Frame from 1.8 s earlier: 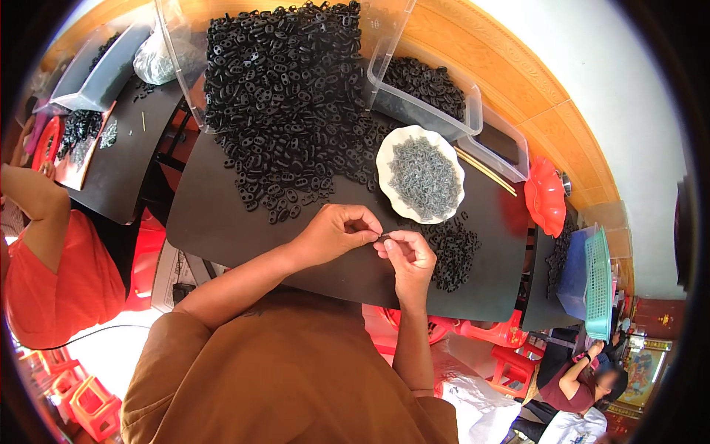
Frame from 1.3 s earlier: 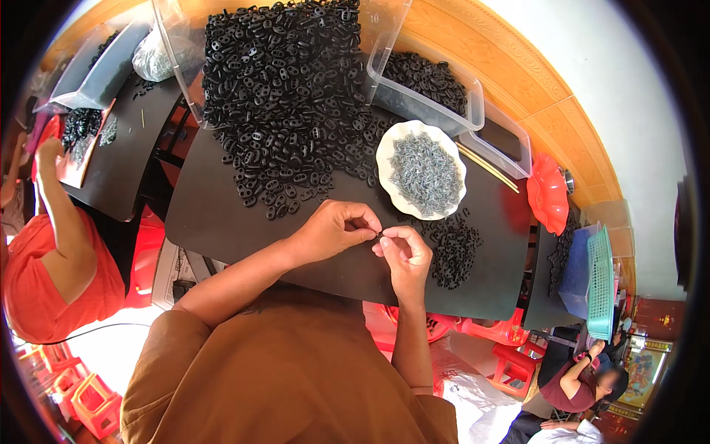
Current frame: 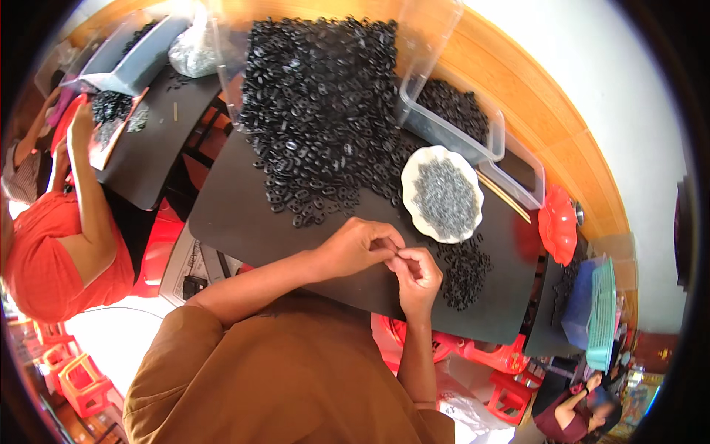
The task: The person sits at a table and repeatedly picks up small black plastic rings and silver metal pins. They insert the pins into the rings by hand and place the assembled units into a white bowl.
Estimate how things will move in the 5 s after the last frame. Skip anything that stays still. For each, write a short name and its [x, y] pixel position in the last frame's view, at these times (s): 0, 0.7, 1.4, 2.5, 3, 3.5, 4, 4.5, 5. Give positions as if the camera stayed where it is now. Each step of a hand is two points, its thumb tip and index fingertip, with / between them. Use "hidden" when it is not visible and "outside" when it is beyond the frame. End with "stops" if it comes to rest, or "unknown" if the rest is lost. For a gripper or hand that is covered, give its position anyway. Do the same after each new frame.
small black plastic insert: [396, 254] [385, 259] [383, 252] stops
black oval plastic ring: hidden hidden hidden [379, 239] [380, 241] [366, 232] [365, 228] [372, 234] [384, 243]
left hand: [391, 253]/[396, 249] [381, 259]/[386, 253] [341, 195]/[348, 187] [376, 239]/[382, 233] [375, 238]/[385, 236] [362, 220]/[376, 214] [361, 231]/[367, 221] [368, 238]/[373, 232] [378, 242]/[384, 237]
right hand: [395, 259]/[398, 255] [387, 259]/[390, 259] [384, 256]/[389, 257] [382, 255]/[388, 246] [382, 254]/[388, 247] [383, 254]/[388, 248] [384, 254]/[389, 247] [383, 254]/[389, 246] [380, 254]/[391, 241]

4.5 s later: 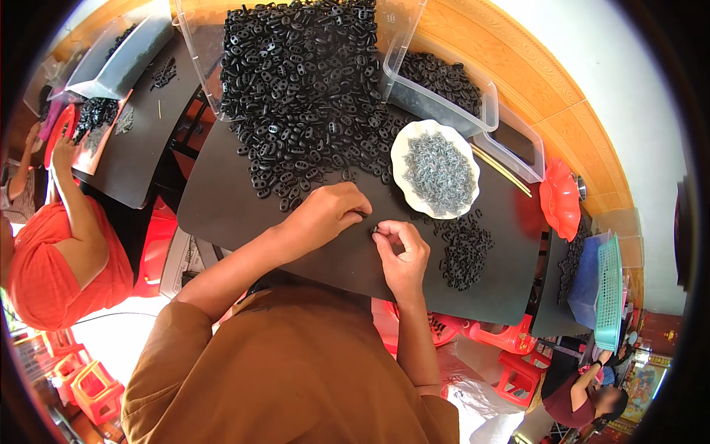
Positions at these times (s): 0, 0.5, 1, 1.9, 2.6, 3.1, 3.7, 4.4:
black oval plastic ring: [364, 214] [377, 223] [378, 227] [376, 231] [374, 235] hidden hidden [443, 130]
left hand: [360, 219]/[365, 211] [371, 222]/[376, 217] [371, 226]/[379, 222] [370, 232]/[377, 227] [367, 235]/[372, 231] [364, 239]/[368, 236] [364, 240]/[367, 238] [435, 129]/[437, 122]
right hand: [377, 234]/[383, 226] [375, 235]/[385, 220] [376, 235]/[385, 222] [375, 238]/[383, 228] [376, 240]/[381, 233] [377, 243]/[378, 241] [377, 244]/[378, 244] [390, 236]/[394, 231]

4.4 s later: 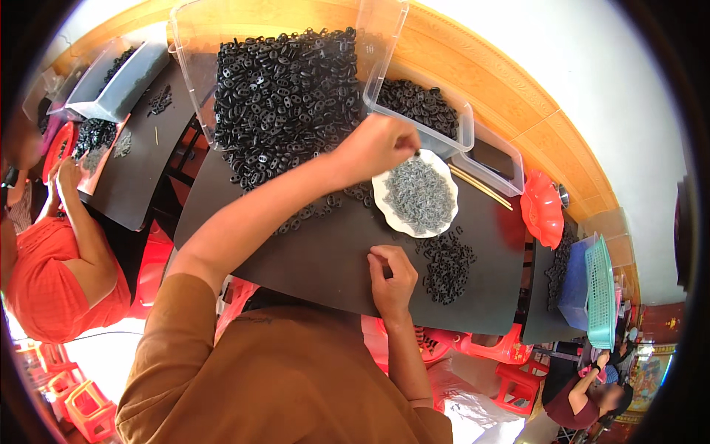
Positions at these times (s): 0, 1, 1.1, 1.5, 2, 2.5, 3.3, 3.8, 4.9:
left hand: [410, 152]/[411, 146] [305, 222]/[304, 212] [307, 223]/[306, 213] [327, 230]/[326, 225] [359, 237]/[362, 234] [359, 240]/[361, 236] [361, 241]/[364, 240] [356, 240]/[359, 234] [352, 247]/[357, 244]
right hand: [373, 256]/[376, 251] [421, 225]/[423, 223] [421, 225]/[422, 224] [422, 222]/[421, 218] [395, 234]/[390, 233] [362, 247]/[363, 242] [370, 244]/[372, 240] [364, 246]/[370, 238] [360, 250]/[366, 242]

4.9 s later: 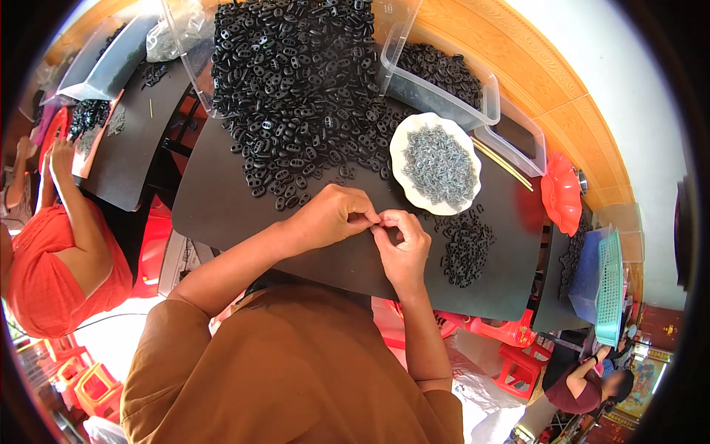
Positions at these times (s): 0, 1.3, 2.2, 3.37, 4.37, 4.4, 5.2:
small black plastic insert: [378, 222] [389, 216] [391, 208] [379, 201] [383, 216] stops
left hand: [368, 222]/[374, 219] [381, 220]/[388, 204] [379, 210]/[383, 208] [376, 204]/[369, 206] [373, 214]/[374, 213] stops
right hand: [376, 225]/[383, 217] [395, 218]/[400, 212] [390, 215]/[393, 211] [379, 207]/[382, 202] [387, 213]/[388, 209] [386, 213]/[388, 209] [382, 215]/[383, 213]

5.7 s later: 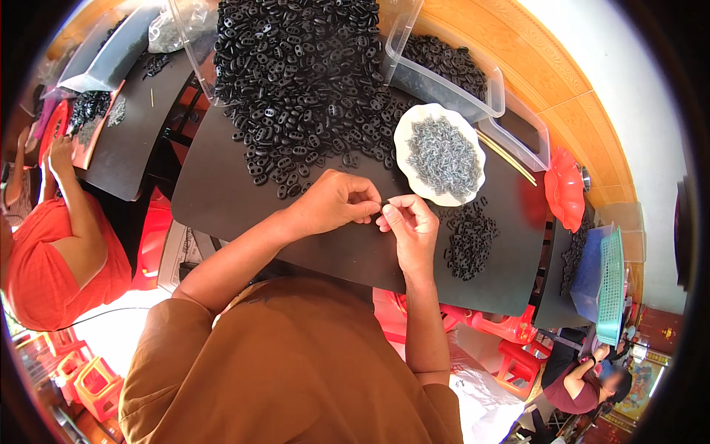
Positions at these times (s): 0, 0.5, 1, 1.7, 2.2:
black oval plastic ring: hidden hidden hidden [363, 189] [379, 208]
left hand: [376, 206]/[374, 209] [377, 201]/[378, 205] [374, 204]/[375, 197] [354, 189]/[357, 183] [378, 211]/[384, 202]

